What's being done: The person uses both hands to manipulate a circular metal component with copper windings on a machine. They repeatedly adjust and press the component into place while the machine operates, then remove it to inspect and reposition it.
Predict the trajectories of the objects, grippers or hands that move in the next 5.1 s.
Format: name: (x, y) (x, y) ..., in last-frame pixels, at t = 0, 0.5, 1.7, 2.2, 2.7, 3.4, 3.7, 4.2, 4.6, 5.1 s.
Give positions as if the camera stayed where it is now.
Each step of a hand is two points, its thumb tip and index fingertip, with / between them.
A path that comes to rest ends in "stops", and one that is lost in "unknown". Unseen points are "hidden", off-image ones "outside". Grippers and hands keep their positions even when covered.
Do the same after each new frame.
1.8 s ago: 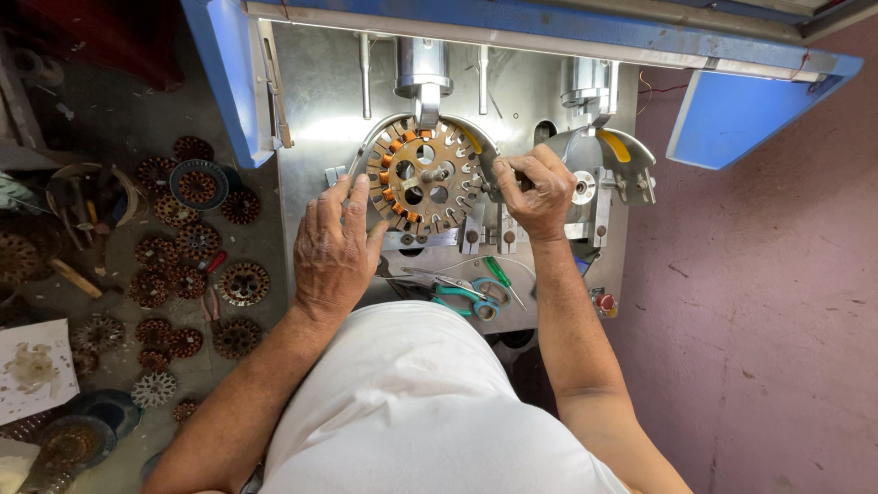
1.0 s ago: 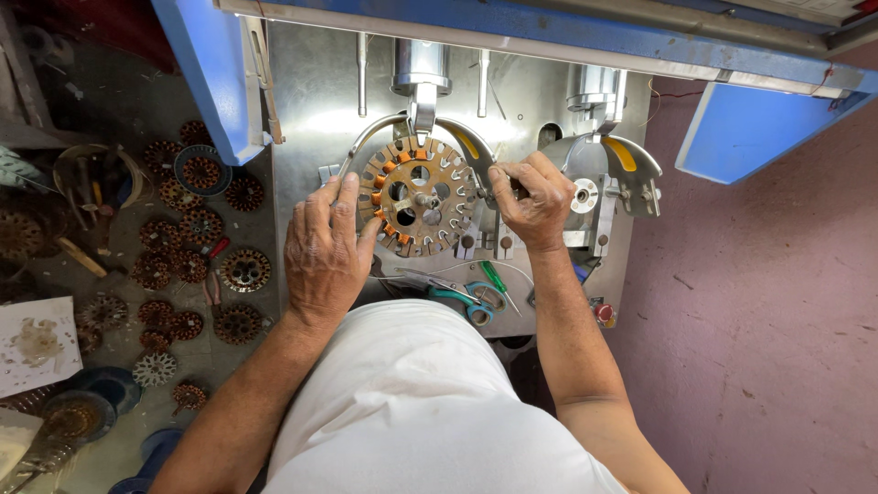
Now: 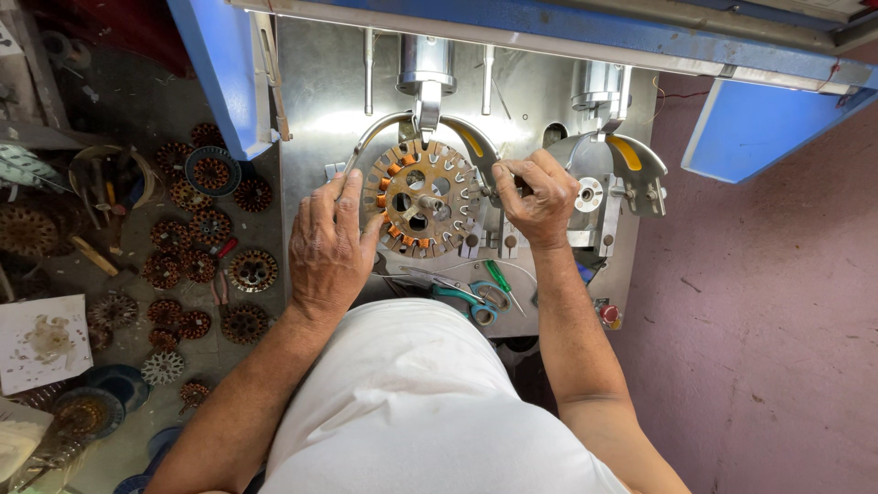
round slotted metal stator with copper windings: (423, 198) (422, 186) (426, 172) (422, 172) (423, 171) (421, 180) stops
left hand: (383, 224)/(354, 173) (384, 223)/(354, 175) (361, 281)/(327, 246) (448, 243)/(358, 168) (448, 232)/(364, 159) (341, 331)/(316, 328) (331, 331)/(330, 317) (342, 333)/(332, 305) (335, 245)/(325, 236) (349, 212)/(333, 200)
right hand: (498, 163)/(503, 165) (500, 164)/(504, 165) (504, 163)/(508, 164) (467, 67)/(464, 68) (425, 52)/(428, 69) (508, 162)/(516, 147) (513, 154)/(516, 148) (512, 153)/(513, 149) stops

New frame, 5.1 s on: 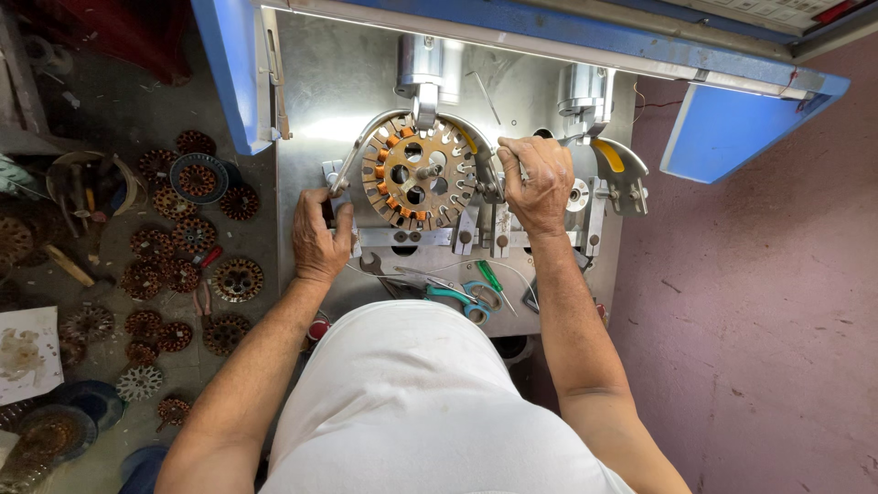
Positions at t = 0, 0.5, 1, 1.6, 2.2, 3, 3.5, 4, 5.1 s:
right hand: (499, 149)/(500, 144) (498, 147)/(500, 152) (495, 147)/(498, 155) (499, 147)/(502, 156) (498, 145)/(501, 152) (498, 149)/(498, 144) (457, 154)/(458, 139) (458, 146)/(460, 134) (468, 145)/(473, 127)

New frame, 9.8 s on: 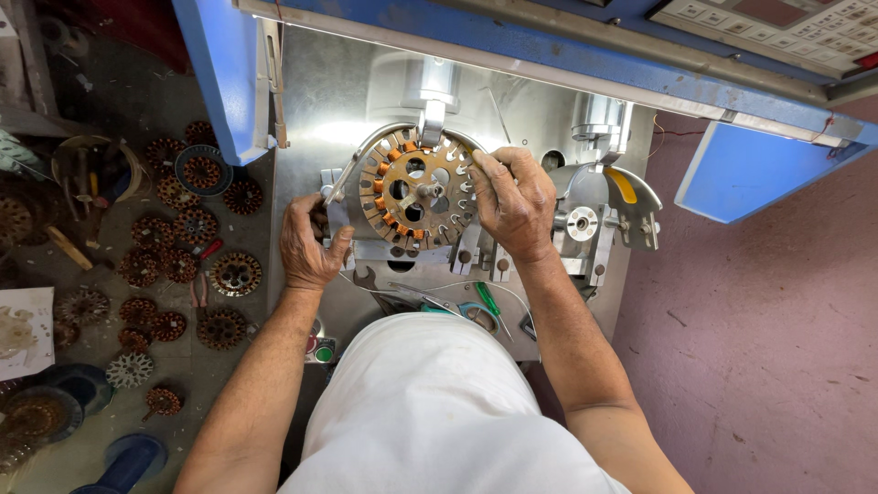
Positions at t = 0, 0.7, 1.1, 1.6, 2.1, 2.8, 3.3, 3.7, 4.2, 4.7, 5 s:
left hand: (354, 231)/(322, 198) (354, 231)/(322, 198) (354, 229)/(322, 197) (354, 229)/(321, 196) (356, 221)/(320, 189) (357, 239)/(328, 193) (347, 237)/(320, 188) (336, 240)/(312, 198) (336, 238)/(309, 202) (340, 227)/(309, 205) (338, 212)/(316, 195)
right hand: (471, 168)/(478, 153) (471, 169)/(477, 152) (472, 167)/(478, 152) (473, 166)/(479, 152) (474, 165)/(478, 146) (466, 169)/(484, 146) (462, 179)/(481, 144) (456, 184)/(483, 148) (450, 184)/(476, 147) stops

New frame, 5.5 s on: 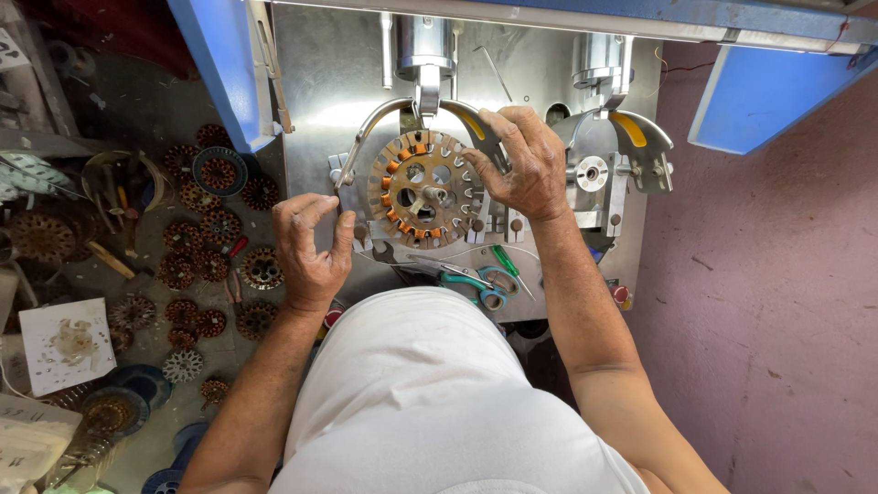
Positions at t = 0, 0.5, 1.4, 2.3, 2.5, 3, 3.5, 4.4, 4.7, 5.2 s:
left hand: (353, 213)/(332, 199) (354, 214)/(335, 199) (351, 244)/(332, 226) (363, 219)/(338, 196) (361, 205)/(338, 183) (363, 212)/(340, 188) (369, 201)/(354, 183) (395, 208)/(359, 192) (398, 207)/(361, 193) (387, 202)/(363, 190)

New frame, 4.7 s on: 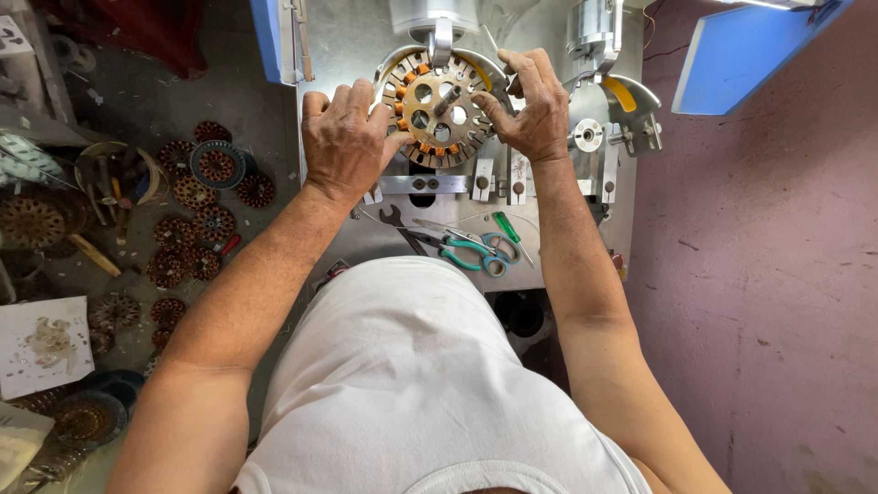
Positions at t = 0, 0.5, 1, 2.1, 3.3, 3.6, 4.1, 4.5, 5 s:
left hand: (410, 144)/(378, 125) (402, 134)/(380, 119) (397, 132)/(378, 121) stops

